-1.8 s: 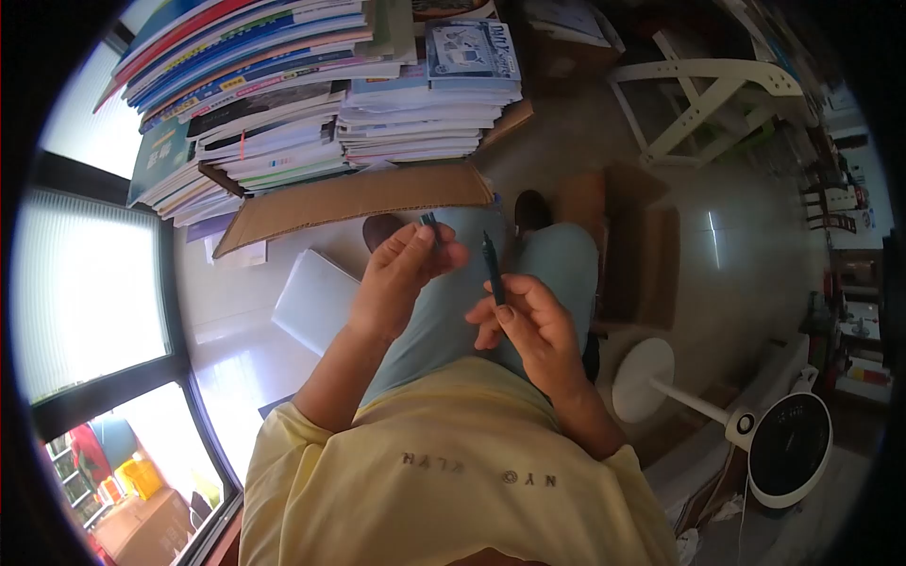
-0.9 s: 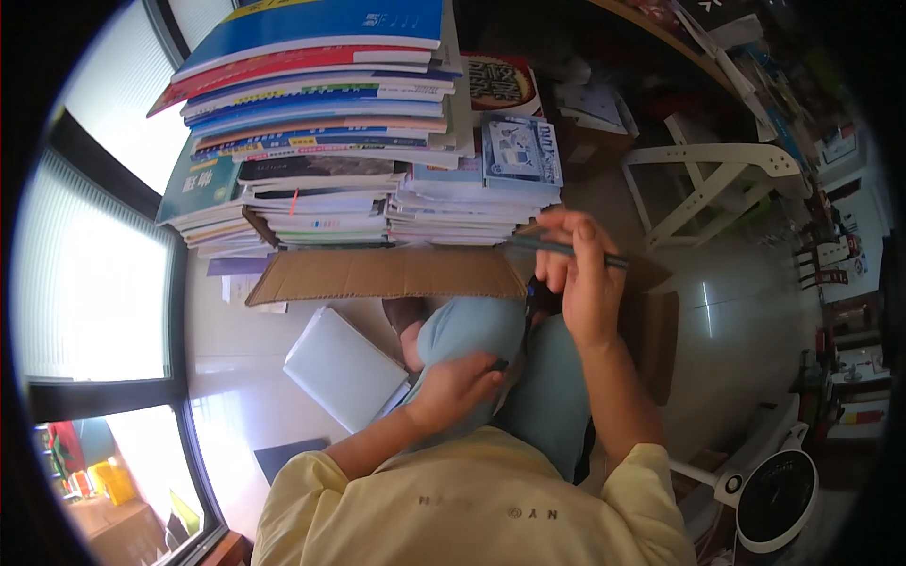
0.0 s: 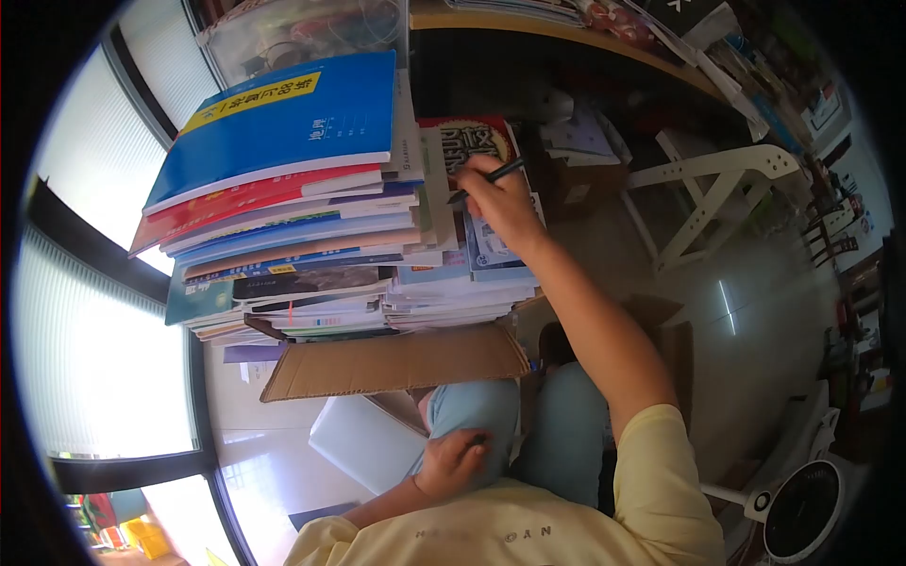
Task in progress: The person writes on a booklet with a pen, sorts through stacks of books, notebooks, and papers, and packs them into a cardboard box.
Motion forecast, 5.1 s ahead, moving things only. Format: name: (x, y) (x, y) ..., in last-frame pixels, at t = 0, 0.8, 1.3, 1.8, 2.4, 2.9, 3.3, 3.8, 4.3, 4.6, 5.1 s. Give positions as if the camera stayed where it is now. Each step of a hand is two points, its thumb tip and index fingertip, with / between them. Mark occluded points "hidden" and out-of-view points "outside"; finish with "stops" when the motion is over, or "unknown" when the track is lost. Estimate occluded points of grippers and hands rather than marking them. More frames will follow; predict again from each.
dark green pen: (487, 178) (479, 186) (479, 185) (467, 165) (476, 166) (546, 312) (596, 492) (592, 507) (581, 496) (564, 477) (553, 430)
dark green pen cap: (477, 439) hidden hidden hidden hidden (461, 420) (508, 451) (546, 476) (547, 465) (535, 450) (516, 414)
left hand: (478, 445)/(485, 437) (480, 441)/(483, 432) (479, 443)/(482, 433) (478, 443)/(482, 433) (477, 444)/(479, 434) (468, 429)/(477, 418) (492, 450)/(510, 441) (531, 476)/(548, 464) (534, 465)/(547, 460) (516, 439)/(527, 432) (538, 442)/(549, 427)
right hand: (462, 175)/(462, 189) (456, 180)/(455, 191) (457, 177)/(453, 186) (447, 157)/(446, 168) (457, 161)/(452, 170) (542, 292)/(529, 308) (585, 485)/(577, 481) (569, 505)/(579, 498) (561, 488)/(568, 487) (552, 487)/(558, 471) (593, 456)/(588, 442)

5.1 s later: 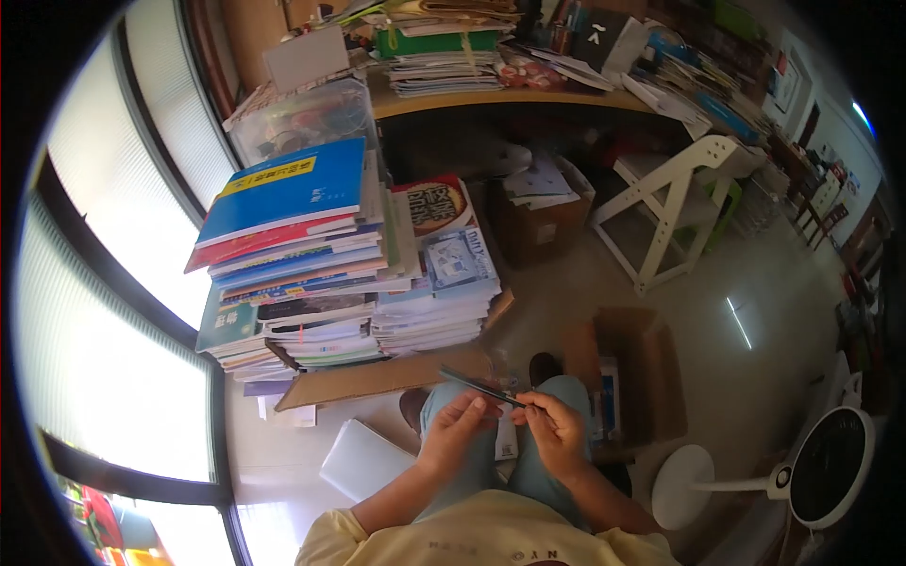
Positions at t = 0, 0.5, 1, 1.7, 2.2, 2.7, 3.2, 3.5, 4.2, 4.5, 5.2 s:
dark green pen: (488, 391) (463, 397) (481, 393) (476, 371) (483, 368) (474, 369) (470, 371) (475, 370) (470, 368) (437, 372) (472, 374)
dark green pen cap: (456, 376) (448, 368) (481, 369) (475, 351) (481, 348) (472, 348) (470, 350) (475, 350) (469, 347) (436, 349) (472, 355)
blue and white geography workbook: (607, 398) (607, 398) (607, 398) (607, 398) (607, 398) (607, 398) (607, 398) (607, 398) (592, 391) (601, 385) (659, 351)
left hand: (478, 401)/(489, 392) (463, 402)/(477, 397) (480, 398)/(486, 394) (483, 378)/(485, 379) (489, 377)/(491, 376) (482, 379)/(482, 376) (477, 381)/(482, 378) (481, 380)/(486, 378) (478, 379)/(480, 378) (445, 392)/(449, 381) (482, 384)/(486, 381)
right hand: (527, 411)/(521, 399) (544, 401)/(544, 390) (648, 397)/(647, 393) (561, 438)/(560, 441) (557, 428)/(555, 430) (556, 435)/(556, 437) (612, 418)/(608, 413) (591, 429)/(587, 427) (583, 428)/(586, 431) (599, 412)/(597, 420) (664, 346)/(662, 349)

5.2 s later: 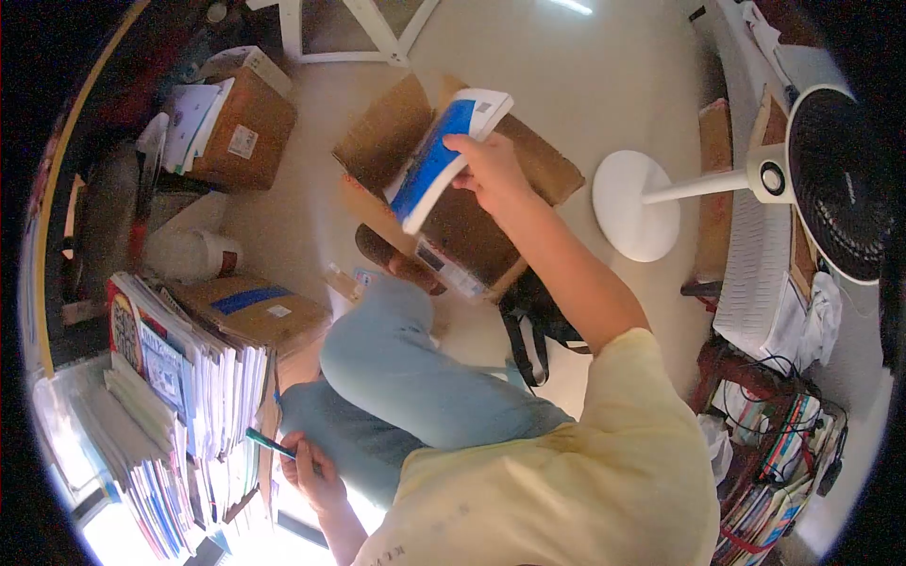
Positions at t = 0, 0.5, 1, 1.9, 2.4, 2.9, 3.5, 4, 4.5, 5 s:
dark green pen: (282, 450) (278, 471) (276, 554) outside outside outside (272, 558) (289, 544) stops
dark green pen cap: (260, 439) (247, 465) (264, 559) outside outside outside outside (269, 548) stops
blue and white geography workbook: (442, 158) (317, 410) (283, 496) (298, 537) outside (348, 562) (316, 483) (330, 480) (320, 479) (319, 478)
yellow paper scrap: (511, 214) (511, 214) (511, 214) (511, 214) (511, 214) (511, 214) (511, 214) (511, 214) (516, 292) (474, 314)
left hand: (298, 441)/(299, 432) (285, 485)/(288, 459) (272, 545)/(254, 519) outside/(271, 555) outside outside (278, 536)/(275, 519) (289, 513)/(293, 510) (288, 512)/(284, 506) (289, 508)/(282, 502)
right hand: (449, 139)/(453, 140) (456, 481)/(407, 383) (409, 491)/(343, 420) (341, 533)/(308, 496) (348, 519)/(328, 511) (408, 283)/(396, 264) (519, 175)/(515, 174) (503, 227)/(501, 219) (523, 296)/(523, 295) (501, 255)/(501, 258)

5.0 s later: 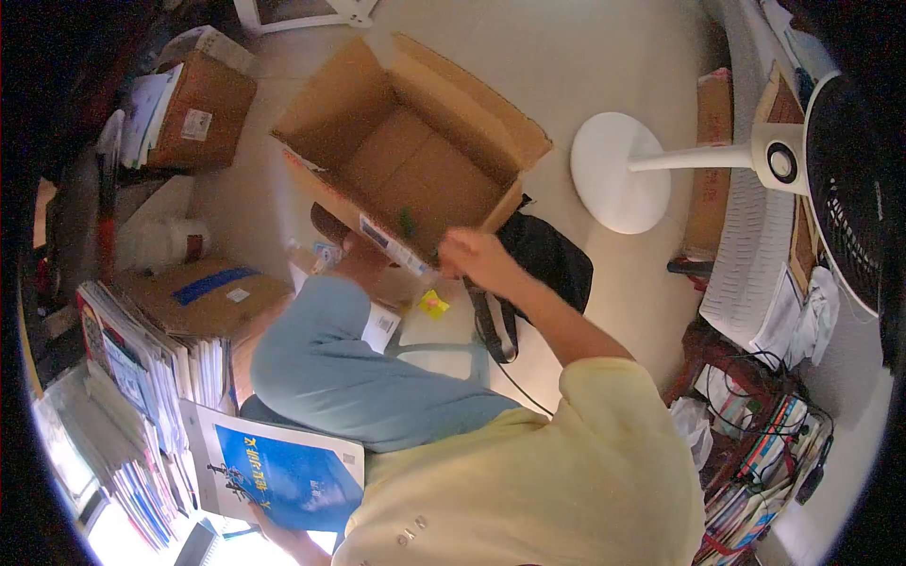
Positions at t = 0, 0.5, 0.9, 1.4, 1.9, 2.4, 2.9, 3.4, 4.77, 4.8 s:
green paper scrap: (406, 222) (416, 206) (424, 192) (452, 261) (417, 327) stops
right hand: (445, 254)/(446, 255) (401, 218)/(401, 213) (430, 181)/(425, 178) (450, 259)/(444, 253) (457, 302)/(458, 301) (435, 226)/(428, 215) (410, 235)/(408, 226) (425, 214)/(425, 208) (524, 209)/(532, 197) (519, 209)/(528, 196)

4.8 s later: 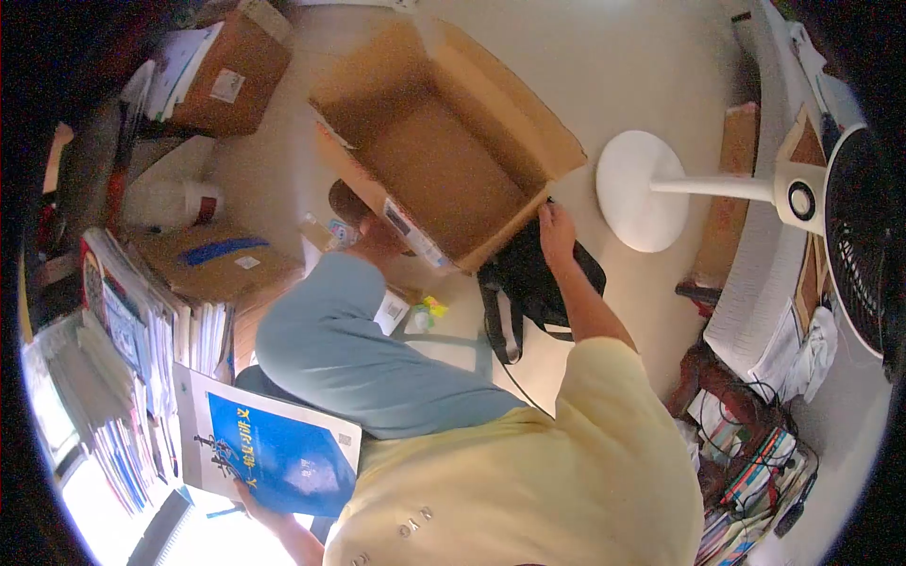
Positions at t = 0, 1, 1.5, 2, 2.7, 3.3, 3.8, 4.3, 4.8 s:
dark green pen: (236, 509) (253, 503) (257, 501) (259, 501) (258, 499) (261, 503) (255, 503) (256, 523) (197, 563)
dark green pen cap: (218, 514) (243, 509) (247, 506) (249, 507) (247, 505) (248, 508) (242, 508) (245, 532) outside
blue and white geography workbook: (265, 444) (268, 436) (263, 439) (261, 441) (271, 432) (284, 447) (278, 445) (265, 449) (198, 473)
open cardboard box with shipping label: (443, 149) (309, 53) (316, 46) (319, 37) (329, 88) (276, 161) (262, 168) stops
left hand: (234, 480)/(235, 470) (251, 479)/(245, 470) (252, 481)/(246, 471) (253, 482)/(247, 471) (255, 476)/(248, 466) (259, 480)/(254, 472) (252, 478)/(247, 469) (251, 499)/(239, 490) (199, 547)/(181, 521)
right hand: (542, 212)/(551, 201) (363, 132)/(364, 127) (373, 129)/(379, 132) (376, 128)/(381, 134) (363, 165)/(363, 161) (309, 216)/(316, 217) (297, 214)/(307, 214) (333, 234)/(330, 221) (236, 393)/(231, 382)

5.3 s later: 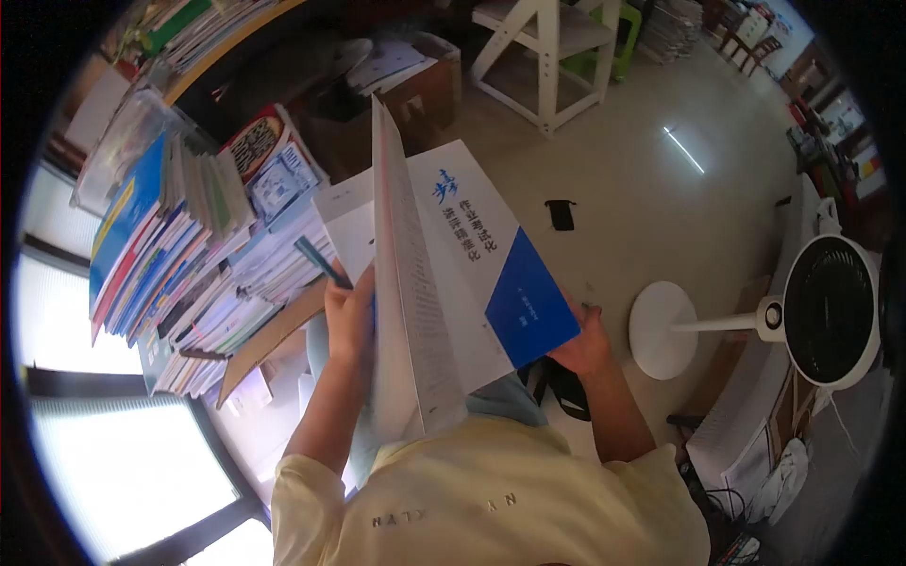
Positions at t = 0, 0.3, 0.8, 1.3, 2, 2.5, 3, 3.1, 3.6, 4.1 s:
dark green pen: (327, 269) (319, 274) (353, 258) (314, 324) (294, 325) (297, 330) (301, 346) (303, 339) (290, 368) (218, 446)
dark green pen cap: (309, 250) (299, 254) (333, 237) (308, 311) (278, 321) (279, 328) (288, 338) (294, 332) (280, 353) (203, 441)
blue and white geography workbook: (425, 276) (426, 278) (455, 271) (469, 156) (402, 190) (405, 207) (405, 207) (405, 207) hidden hidden
left hand: (376, 274)/(372, 258) (369, 265)/(361, 253) (405, 249)/(402, 237) (347, 318)/(352, 306) (328, 313)/(327, 313) (328, 319)/(328, 314) (329, 332)/(329, 320) (332, 328)/(332, 317) (313, 360)/(319, 344) (225, 432)/(221, 418)
right hand: (595, 300)/(536, 282) (488, 407)/(486, 352) (530, 335)/(516, 310) (499, 188)/(497, 177) (411, 201)/(414, 198) (389, 231)/(386, 230) (394, 251)/(383, 242) (401, 249)/(392, 242) (364, 260)/(347, 248) (354, 281)/(347, 273)

